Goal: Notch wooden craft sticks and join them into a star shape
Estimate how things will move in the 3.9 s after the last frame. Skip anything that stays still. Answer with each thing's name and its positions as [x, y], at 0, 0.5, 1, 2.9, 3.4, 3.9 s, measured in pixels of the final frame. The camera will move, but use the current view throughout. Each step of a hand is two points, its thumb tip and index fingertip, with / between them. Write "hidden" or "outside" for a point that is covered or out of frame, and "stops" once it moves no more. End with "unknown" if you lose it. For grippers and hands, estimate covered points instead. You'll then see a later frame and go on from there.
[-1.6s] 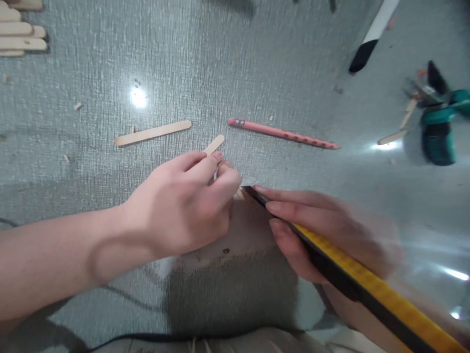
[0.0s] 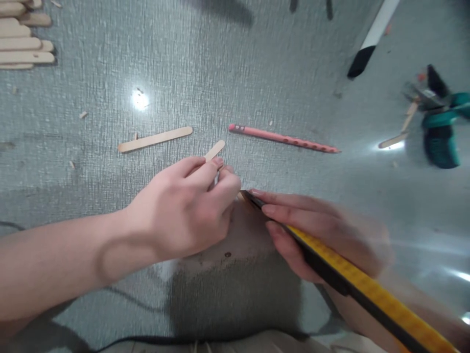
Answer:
yellow and black utility knife: [339, 272] [364, 266] [369, 276] hidden [333, 278] [319, 277]
wooden craft stick: [239, 196] [236, 192] [232, 188] [240, 183] stops
left hand: [230, 192]/[225, 190] [238, 202]/[228, 197] [219, 206]/[216, 200] [231, 212]/[214, 222] [232, 210]/[213, 225] [231, 211]/[212, 226]
right hand: [275, 222]/[259, 213] [288, 218]/[276, 205] [289, 223]/[278, 214] unknown

